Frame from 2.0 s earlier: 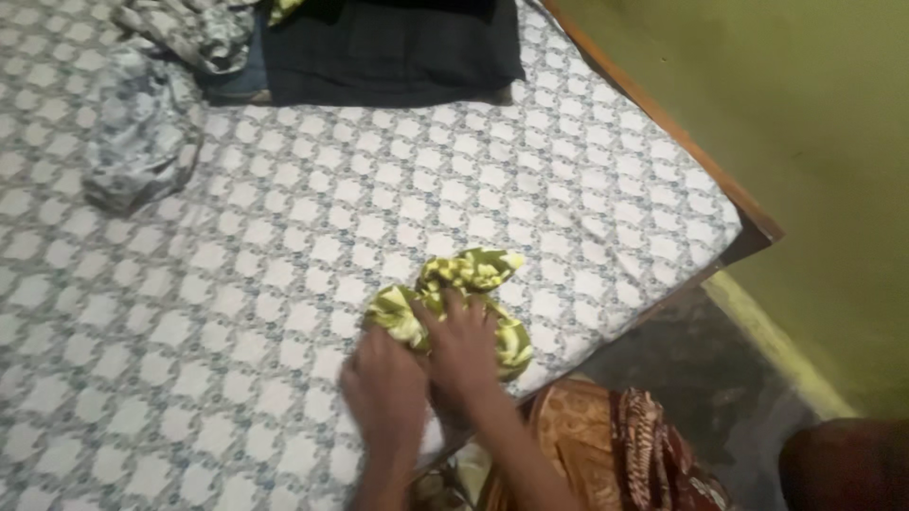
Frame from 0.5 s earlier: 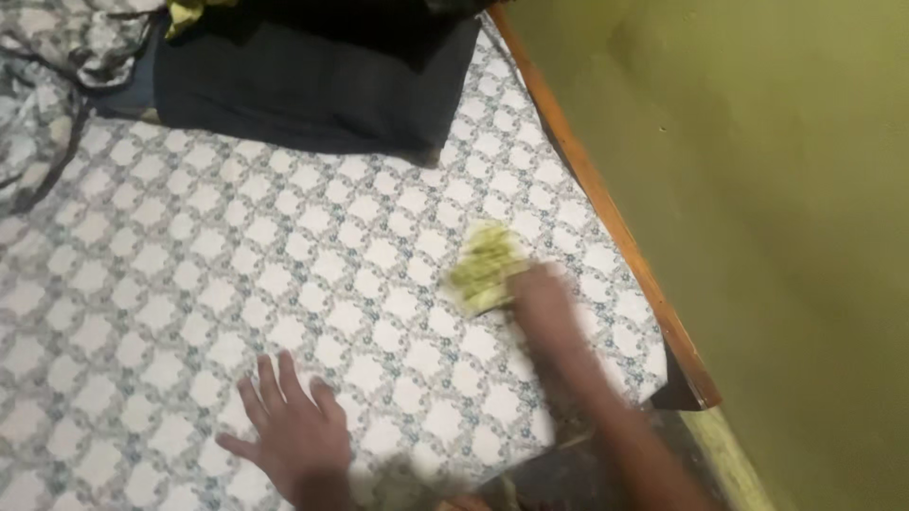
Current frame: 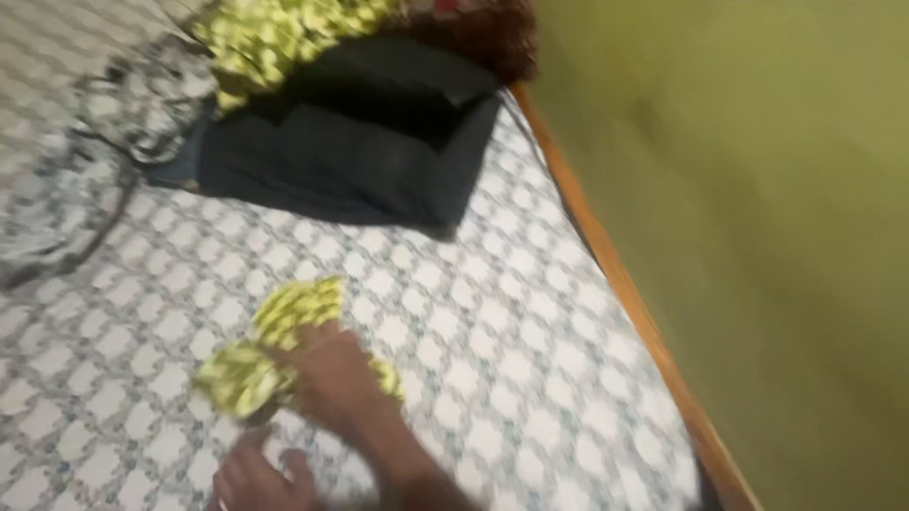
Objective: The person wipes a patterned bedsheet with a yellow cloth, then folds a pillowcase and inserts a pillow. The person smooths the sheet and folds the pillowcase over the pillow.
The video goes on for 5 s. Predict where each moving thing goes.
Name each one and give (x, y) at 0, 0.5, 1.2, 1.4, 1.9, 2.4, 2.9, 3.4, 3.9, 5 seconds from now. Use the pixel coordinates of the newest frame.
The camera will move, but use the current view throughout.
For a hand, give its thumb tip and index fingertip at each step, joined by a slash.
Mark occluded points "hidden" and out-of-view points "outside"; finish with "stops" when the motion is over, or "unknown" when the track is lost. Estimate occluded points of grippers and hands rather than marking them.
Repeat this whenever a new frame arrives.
yellow patterned wiping cloth: (291, 348) (546, 215) (149, 371) (184, 330) outside outside outside outside outside outside
left hand: (309, 433)/(264, 416) (302, 367)/(266, 364) (165, 334)/(130, 307) (201, 348)/(163, 307) outside outside outside outside outside outside
right hand: (297, 380)/(285, 343) (562, 246)/(553, 216) (201, 301)/(204, 294) (234, 314)/(247, 276) (234, 325)/(237, 294) (244, 324)/(249, 289) (19, 409)/(38, 382) outside outside outside

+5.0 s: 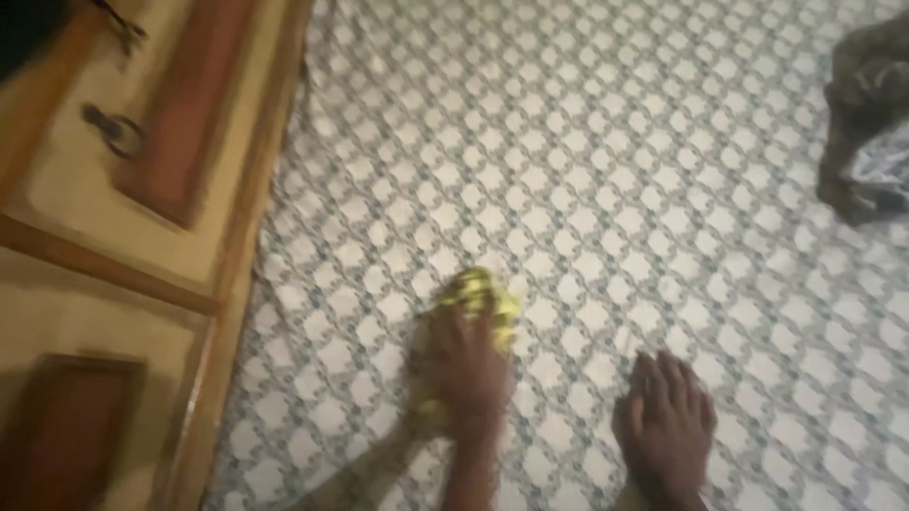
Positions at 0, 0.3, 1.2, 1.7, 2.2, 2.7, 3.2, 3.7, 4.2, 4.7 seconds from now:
yellow patterned wiping cloth: (469, 315) (516, 317) (594, 355) (310, 249) (589, 339) (337, 225) (717, 391) (729, 385) (780, 359) (580, 288)
left hand: (493, 355)/(482, 293) (492, 356)/(511, 313) (577, 398)/(613, 346) (350, 270)/(359, 229) (586, 358)/(622, 327) (422, 231)/(394, 200) (740, 452)/(753, 372) (534, 266)/(521, 228) (532, 270)/(516, 235) (524, 304)/(512, 251)
right hand: (632, 398)/(648, 357) (589, 378)/(609, 340) (562, 398)/(593, 368) (569, 406)/(595, 368) (570, 415)/(593, 380) (561, 411)/(587, 376) (560, 415)/(586, 380) (590, 403)/(626, 379) (755, 362)/(869, 390) (544, 308)/(572, 276)

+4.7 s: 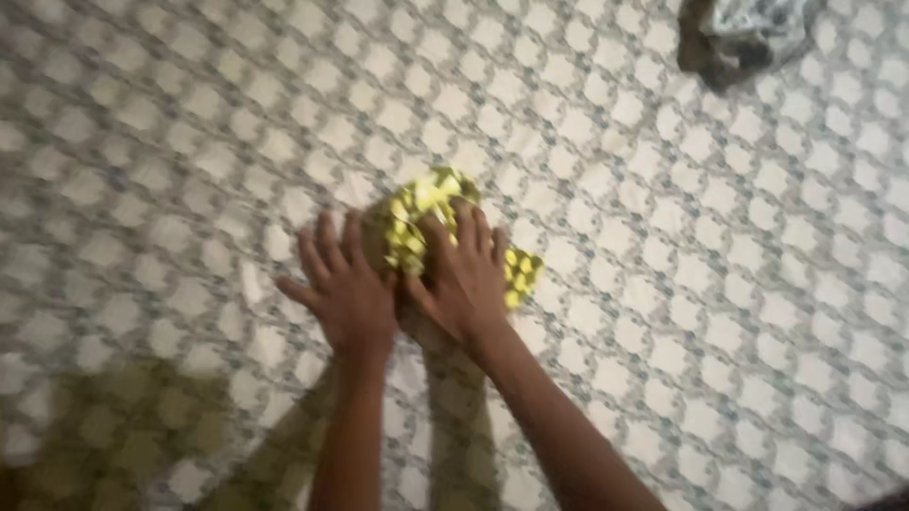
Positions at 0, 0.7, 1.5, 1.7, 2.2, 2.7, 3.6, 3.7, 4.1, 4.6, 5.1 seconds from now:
yellow patterned wiping cloth: (440, 227) (797, 192) outside outside (855, 203) (887, 204) outside outside outside outside outside
left hand: (393, 265)/(346, 210) (377, 239)/(340, 196) (785, 215)/(751, 179) (752, 221)/(717, 189) (738, 226)/(721, 192) (748, 223)/(724, 188) (893, 185)/(872, 141) (892, 188)/(870, 143) (883, 198)/(862, 154) (866, 221)/(857, 180) (858, 221)/(862, 178)
right hand: (412, 266)/(427, 214) (753, 215)/(814, 183) outside outside (841, 236)/(849, 209) (879, 213)/(908, 184) outside outside outside outside outside

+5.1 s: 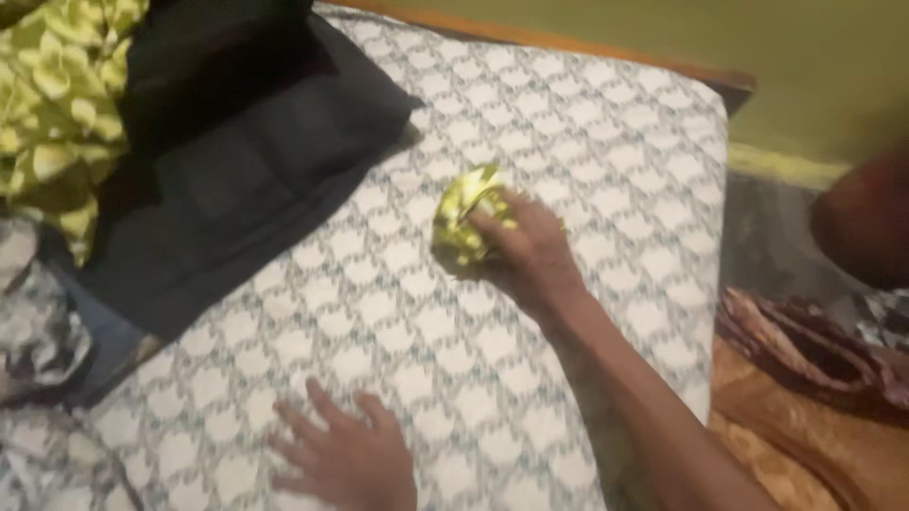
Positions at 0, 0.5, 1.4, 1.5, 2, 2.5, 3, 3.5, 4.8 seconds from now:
yellow patterned wiping cloth: (477, 217) (543, 308) (898, 323) (893, 277) (687, 102) (492, 92) (704, 111) (630, 91) (596, 96)
left hand: (369, 398)/(317, 389) (395, 361)/(360, 321) (428, 252)/(409, 215) (457, 216)/(438, 177) (477, 155)/(477, 124) (470, 149)/(464, 119) (458, 137)/(465, 105) (459, 127)/(461, 90) (454, 123)/(455, 89)
right hand: (467, 261)/(474, 217) (565, 364)/(544, 304) (746, 301)/(772, 286) (722, 270)/(752, 253) (676, 100)/(686, 83) (474, 117)/(488, 72) (681, 146)/(713, 82) (626, 128)/(638, 85) (570, 132)/(601, 98)

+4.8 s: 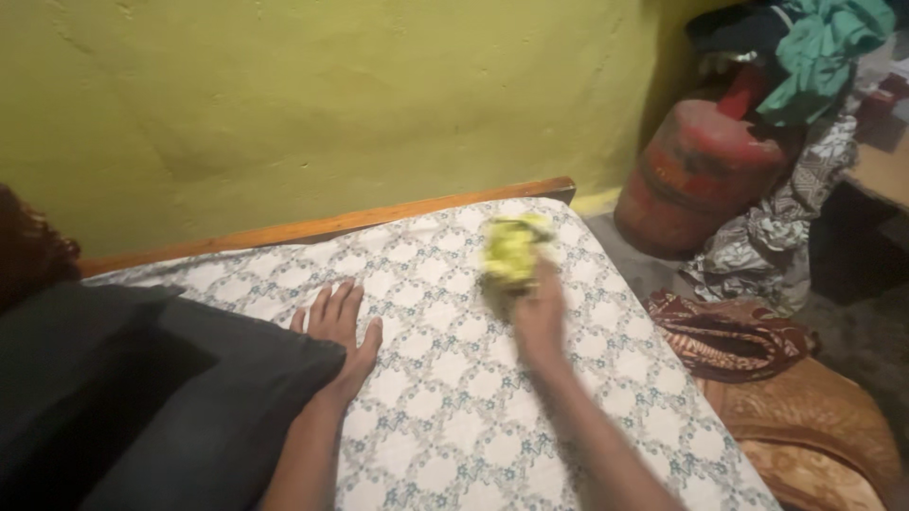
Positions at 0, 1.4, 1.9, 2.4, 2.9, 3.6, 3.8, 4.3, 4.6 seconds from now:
yellow patterned wiping cloth: (516, 253) (435, 293) (385, 288) (596, 204) (592, 230) (598, 245) (407, 304) (537, 261) (446, 311)
left hand: (375, 324)/(357, 287) (376, 326)/(357, 288) (373, 339)/(361, 307) (370, 327)/(347, 285) (377, 327)/(356, 282) (368, 327)/(346, 284) (368, 329)/(349, 286) (364, 323)/(341, 279) (370, 330)/(350, 283)
right hand: (511, 293)/(519, 251) (445, 307)/(451, 258) (342, 307)/(346, 262) (536, 224)/(550, 208) (559, 234)/(558, 210) (573, 257)/(570, 241) (391, 305)/(393, 296) (527, 279)/(527, 265) (456, 311)/(449, 279)

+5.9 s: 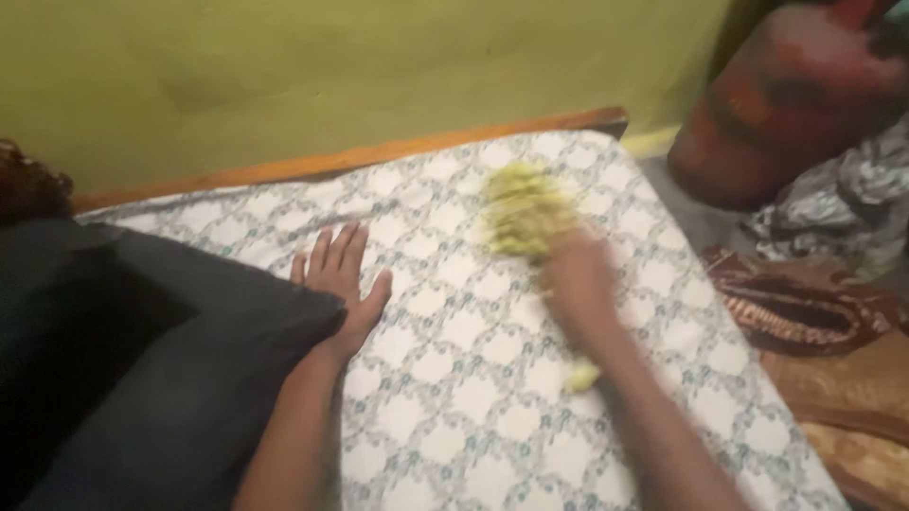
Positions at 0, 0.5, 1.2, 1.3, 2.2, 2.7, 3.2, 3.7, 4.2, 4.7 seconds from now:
yellow patterned wiping cloth: (533, 224) (432, 259) (449, 259) (450, 250) (771, 261) (596, 246) (508, 202) (490, 269) (645, 231) (508, 235)
left hand: (382, 280)/(355, 230) (382, 277)/(358, 230) (395, 277)/(365, 234) (402, 276)/(373, 237) (451, 267)/(433, 235) (461, 264)/(435, 230) (466, 270)/(434, 222) (437, 265)/(452, 282) (437, 259)/(409, 225) (430, 248)/(401, 206)
right hand: (545, 271)/(538, 272) (419, 272)/(426, 224) (416, 288)/(412, 228) (444, 288)/(434, 234) (751, 287)/(760, 229) (613, 281)/(603, 239) (509, 224)/(546, 173) (453, 294)/(458, 239) (616, 216)/(621, 200) (491, 242)/(488, 228)

